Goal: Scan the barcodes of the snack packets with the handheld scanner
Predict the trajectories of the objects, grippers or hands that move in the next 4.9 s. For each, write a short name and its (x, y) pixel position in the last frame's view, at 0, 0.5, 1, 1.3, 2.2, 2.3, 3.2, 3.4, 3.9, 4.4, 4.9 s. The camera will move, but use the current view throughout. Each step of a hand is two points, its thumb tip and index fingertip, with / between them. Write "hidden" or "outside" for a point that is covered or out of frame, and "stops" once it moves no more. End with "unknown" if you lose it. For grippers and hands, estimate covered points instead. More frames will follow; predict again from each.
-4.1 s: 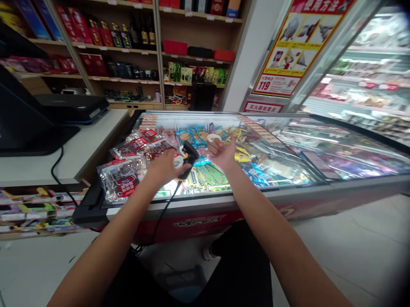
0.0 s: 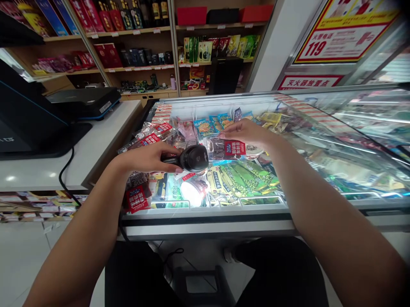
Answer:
black handheld barcode scanner: (190, 159) (187, 146) (156, 113) (162, 115) (197, 140) (197, 139) (122, 99) (126, 98) (166, 118) (209, 154) (207, 153)
clear snack packet with red label: (227, 148) (229, 143) (232, 138) (232, 138) hidden hidden hidden hidden hidden hidden hidden
clear snack packet with red label: (184, 167) (184, 167) (174, 157) (175, 155) (223, 116) (223, 115) (222, 133) (222, 133) hidden hidden hidden
clear snack packet with red label: hidden hidden hidden hidden (141, 148) (141, 148) (150, 136) (151, 136) (224, 126) (256, 129) (258, 128)
left hand: (182, 172)/(184, 167) (182, 163)/(181, 159) (164, 116)/(160, 125) (171, 120)/(164, 128) (200, 153)/(192, 156) (200, 154)/(192, 156) (124, 91)/(133, 107) (128, 93)/(137, 109) (171, 117)/(167, 130) (211, 157)/(201, 169) (207, 153)/(199, 171)
right hand: (219, 137)/(220, 138) (223, 130)/(225, 130) (174, 168)/(181, 144) (177, 172)/(180, 148) (220, 120)/(225, 118) (220, 120)/(225, 118) (155, 145)/(164, 148) (158, 144)/(162, 148) (226, 107)/(223, 119) (257, 105)/(252, 120) (253, 108)/(253, 119)

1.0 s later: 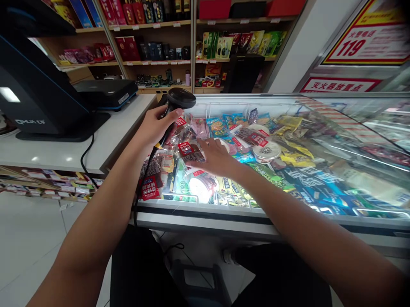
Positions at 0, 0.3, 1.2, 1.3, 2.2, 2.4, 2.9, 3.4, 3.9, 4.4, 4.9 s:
black handheld barcode scanner: (176, 106) (181, 109) (214, 137) (214, 136) (145, 90) (149, 90) (186, 112) (226, 151) (224, 149) (159, 95) (151, 94)
clear snack packet with red label: (190, 151) (190, 149) (243, 113) (243, 113) (241, 131) (241, 131) hidden hidden hidden hidden hidden
clear snack packet with red label: hidden hidden (158, 139) (158, 139) (167, 129) (167, 128) (242, 124) (278, 129) (279, 129) (260, 146) (246, 157)
clear snack packet with red label: hidden hidden (138, 167) (138, 167) (138, 167) (138, 167) (138, 167) (138, 167) (138, 167) (138, 167) (142, 180)
left hand: (183, 110)/(177, 119) (190, 114)/(181, 122) (215, 150)/(206, 152) (215, 150)/(206, 152) (148, 82)/(154, 99) (152, 85)/(157, 101) (192, 111)/(184, 124) (228, 154)/(216, 165) (225, 149)/(213, 167) (159, 81)/(166, 111) (150, 85)/(159, 102)
right hand: (186, 162)/(194, 140) (189, 166)/(192, 144) (237, 118)/(242, 117) (237, 119)/(243, 117) (169, 138)/(177, 142) (171, 138)/(175, 142) (245, 105)/(240, 118) (282, 105)/(273, 120) (276, 108)/(274, 119) (211, 134)/(213, 129) (148, 192)/(158, 179)

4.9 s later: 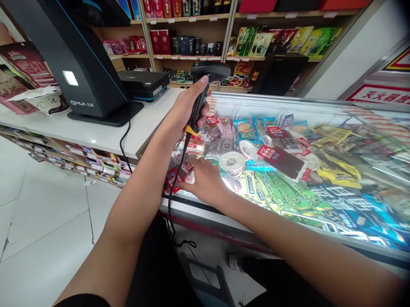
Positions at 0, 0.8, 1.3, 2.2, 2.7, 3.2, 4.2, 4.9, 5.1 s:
black handheld barcode scanner: (204, 87) (238, 137) (244, 144) (196, 75) (202, 76) (239, 142) (212, 92) (206, 82) (208, 84)
clear snack packet with red label: (184, 171) (270, 135) (277, 135) (278, 148) (278, 148) hidden hidden hidden hidden
clear snack packet with red label: (173, 179) (173, 179) (173, 179) (179, 166) (191, 161) (275, 145) (282, 148) stops
clear snack packet with red label: hidden hidden hidden (172, 177) (172, 177) (172, 177) (172, 177) (178, 170) (194, 167)
left hand: (206, 77)/(209, 96) (235, 145)/(218, 151) (241, 154)/(231, 155) (191, 61)/(208, 87) (198, 68)/(211, 93) (235, 152)/(223, 153) (212, 83)/(208, 114) (200, 71)/(213, 98) (205, 71)/(210, 102)
right hand: (177, 183)/(187, 172) (277, 119)/(279, 121) (287, 116)/(289, 117) (174, 175)/(179, 172) (197, 150)/(195, 152) (269, 127)/(276, 129) (225, 145)/(224, 143) (191, 159)/(196, 150) (203, 146)/(205, 141)

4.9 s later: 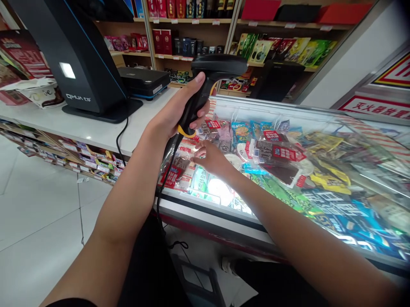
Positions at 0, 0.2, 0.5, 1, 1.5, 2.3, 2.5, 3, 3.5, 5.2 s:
black handheld barcode scanner: (208, 82) (210, 83) (225, 98) (247, 163) (244, 165) (193, 91) (195, 91) (222, 105) (259, 143) (201, 93)
clear snack packet with red label: (176, 170) (192, 167) (250, 155) (296, 170) (291, 170) (288, 187) (288, 191) (286, 201) stops
clear snack packet with red label: hidden hidden hidden (215, 129) (215, 129) (210, 130) (210, 129) (261, 119) hidden (276, 137)
left hand: (202, 70)/(214, 98) (208, 70)/(211, 102) (230, 98)/(217, 118) (235, 172)/(221, 170) (231, 175)/(219, 170) (200, 76)/(197, 96) (202, 79)/(198, 97) (232, 97)/(221, 115) (271, 143)/(252, 155) (214, 86)/(204, 102)
right hand: (189, 160)/(194, 151) (202, 147)/(204, 142) (242, 130)/(239, 133) (256, 149)/(257, 153) (253, 150)/(255, 154) (219, 138)/(213, 119) (219, 130)/(214, 121) (262, 119)/(259, 116) unknown

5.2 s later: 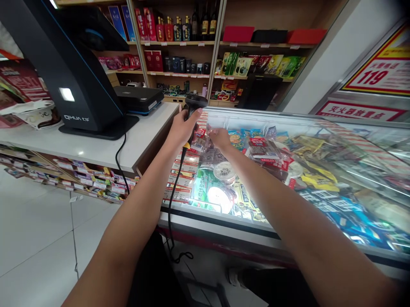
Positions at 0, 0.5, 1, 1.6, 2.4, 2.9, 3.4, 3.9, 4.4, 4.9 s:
black handheld barcode scanner: (193, 111) (234, 133) (258, 158) (258, 157) (236, 130) (194, 108) (192, 108) (237, 136) (242, 144) (212, 118)
clear snack packet with red label: hidden (258, 120) (268, 124) (278, 129) (269, 139) (263, 146) (263, 146) hidden hidden hidden
clear snack packet with red label: hidden (201, 140) (201, 140) (201, 140) (201, 140) (204, 137) (229, 130) (267, 119) (271, 123) hidden
left hand: (205, 105)/(197, 118) (242, 132)/(229, 147) (260, 165)/(245, 171) (264, 165)/(246, 173) (246, 133)/(230, 142) (199, 100)/(197, 116) (199, 101)/(197, 115) (242, 136)/(231, 154) (247, 144)/(231, 169) (221, 115)/(211, 127)

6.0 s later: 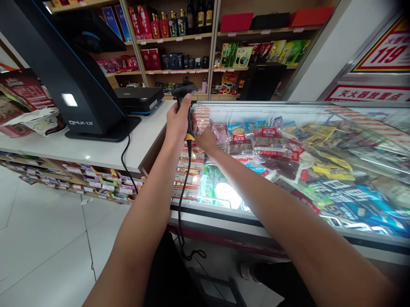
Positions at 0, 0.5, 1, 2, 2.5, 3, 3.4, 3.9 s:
black handheld barcode scanner: (185, 101) (202, 103) (252, 130) hidden hidden hidden (236, 120) (255, 138)
clear snack packet with red label: hidden (223, 122) (275, 98) (244, 138) (242, 137) (242, 137) hidden hidden
clear snack packet with red label: hidden hidden (195, 135) (195, 135) (196, 135) (221, 122) (254, 105) (278, 107)
left hand: (190, 85)/(191, 106) (212, 94)/(208, 111) (259, 129)/(245, 150) unknown

